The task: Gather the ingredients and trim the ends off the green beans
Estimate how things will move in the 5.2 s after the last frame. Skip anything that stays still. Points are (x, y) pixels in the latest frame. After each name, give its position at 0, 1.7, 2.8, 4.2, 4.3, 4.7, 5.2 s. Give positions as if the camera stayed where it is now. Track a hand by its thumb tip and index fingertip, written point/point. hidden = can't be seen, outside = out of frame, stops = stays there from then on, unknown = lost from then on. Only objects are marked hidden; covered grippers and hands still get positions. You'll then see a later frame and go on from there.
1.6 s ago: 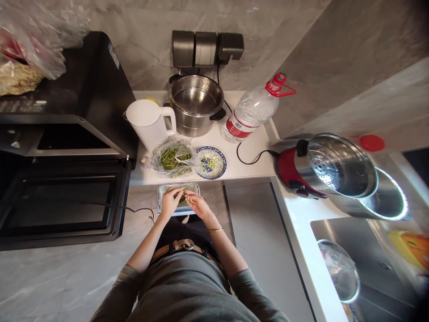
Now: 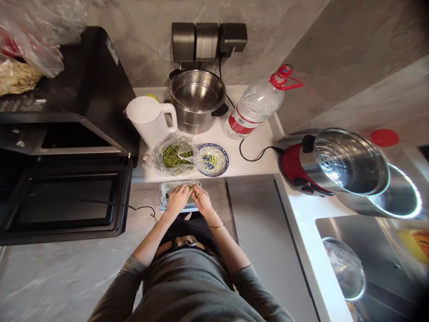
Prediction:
green bean pod: (192, 188) (189, 187) (189, 190) (183, 190) stops
right hand: (193, 187)/(193, 187) (192, 183)/(189, 184) (189, 186)/(187, 190) (188, 190)/(183, 188) (188, 189)/(184, 187) (187, 194)/(185, 190) (186, 192)/(185, 193)

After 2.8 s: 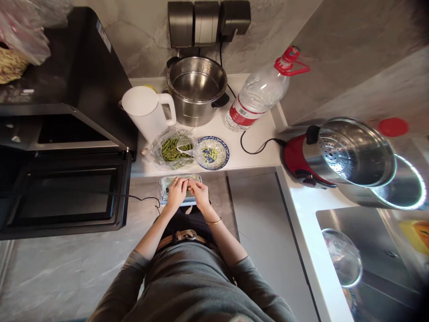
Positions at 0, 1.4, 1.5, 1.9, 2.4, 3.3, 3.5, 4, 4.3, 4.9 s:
left hand: (185, 181)/(188, 182) (183, 180)/(183, 185) (183, 180)/(184, 183) (182, 182)/(184, 182) (181, 191)/(185, 179) (183, 181)/(186, 187) (183, 179)/(185, 186) (180, 180)/(181, 189) (182, 180)/(182, 193) (184, 185)/(186, 190)

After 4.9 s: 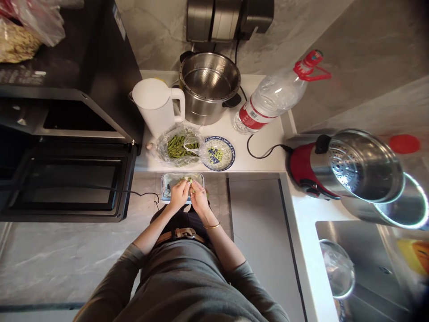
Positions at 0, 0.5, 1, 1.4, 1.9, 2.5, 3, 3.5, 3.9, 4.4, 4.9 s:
handful of shelled green beans: (193, 191) (194, 188) (222, 195) (240, 217) (223, 201) (218, 195) (246, 209) (222, 157) hidden hidden hidden
left hand: (188, 183)/(189, 189) (182, 183)/(182, 187) (183, 186)/(183, 183) (228, 209)/(229, 208) (211, 191)/(211, 189) (215, 191)/(217, 190) (230, 208)/(231, 204) (178, 157)/(183, 152) (175, 152)/(176, 146) (171, 156)/(171, 151) (173, 153)/(176, 153)
right hand: (191, 181)/(191, 182) (193, 181)/(191, 180) (223, 185)/(222, 185) (238, 209)/(239, 209) (222, 197)/(223, 197) (218, 192)/(219, 192) (241, 203)/(243, 200) (223, 153)/(225, 151) (194, 161)/(193, 157) unknown

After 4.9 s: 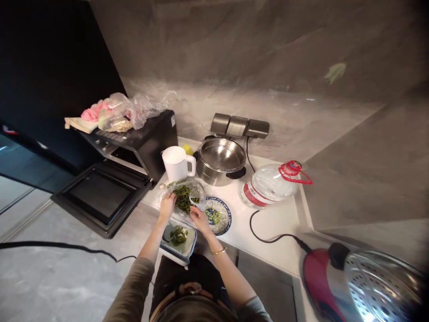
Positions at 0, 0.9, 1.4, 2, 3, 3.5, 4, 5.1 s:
green bean pod: hidden (179, 235) (183, 237) (179, 236) (179, 236) (169, 235) hidden hidden
left hand: (176, 196)/(178, 197) (180, 240)/(180, 241) (184, 242)/(185, 244) (183, 240)/(183, 250) (179, 233)/(181, 239) (173, 233)/(174, 233) (189, 212)/(190, 209) (186, 237)/(186, 237)
right hand: (189, 212)/(188, 207) (181, 232)/(181, 233) (183, 232)/(183, 235) (180, 231)/(179, 233) (180, 236)/(181, 237) (189, 232)/(188, 231) unknown

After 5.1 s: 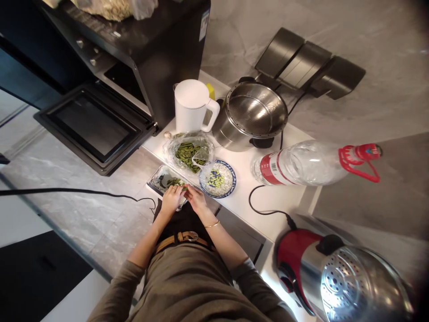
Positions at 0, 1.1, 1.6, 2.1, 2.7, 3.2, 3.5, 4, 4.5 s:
green bean pod: (184, 190) (183, 187) (183, 187) (184, 187) (184, 189) (184, 187) (184, 185) (181, 181) (187, 184)
left hand: (184, 191)/(184, 191) (184, 189)/(181, 200) (183, 188)/(181, 200) (186, 190)/(185, 185) (186, 189)/(189, 191) (184, 184)/(185, 186) (182, 184)/(183, 185) (183, 181)/(184, 183) (183, 178)/(190, 180)
right hand: (187, 186)/(187, 186) (184, 184)/(182, 184) (185, 183)/(182, 185) (186, 183)/(187, 183) (187, 187)/(186, 188) (187, 187)/(185, 184) (187, 189)/(185, 185) (209, 182)/(207, 177) (192, 183)/(192, 185)

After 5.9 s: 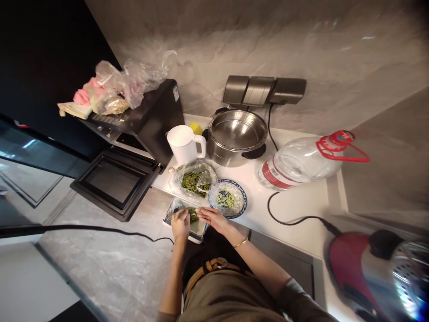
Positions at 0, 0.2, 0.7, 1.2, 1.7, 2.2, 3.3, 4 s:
green bean pod: (188, 212) (195, 215) (195, 217) (193, 217) (183, 216) (179, 211) hidden hidden
green bean pod: hidden hidden hidden hidden hidden hidden (200, 190) (192, 202)
left hand: (188, 213)/(190, 211) (196, 215)/(197, 212) (196, 216)/(198, 218) (194, 217)/(196, 222) (185, 216)/(183, 221) (179, 208)/(182, 211) (200, 189)/(201, 191) (191, 206)/(193, 203)
right hand: (201, 210)/(199, 209) (200, 211)/(199, 210) (198, 213)/(198, 211) (195, 215)/(193, 214) (185, 216)/(183, 213) (177, 211)/(179, 206) (207, 201)/(205, 196) (193, 200)/(195, 206)

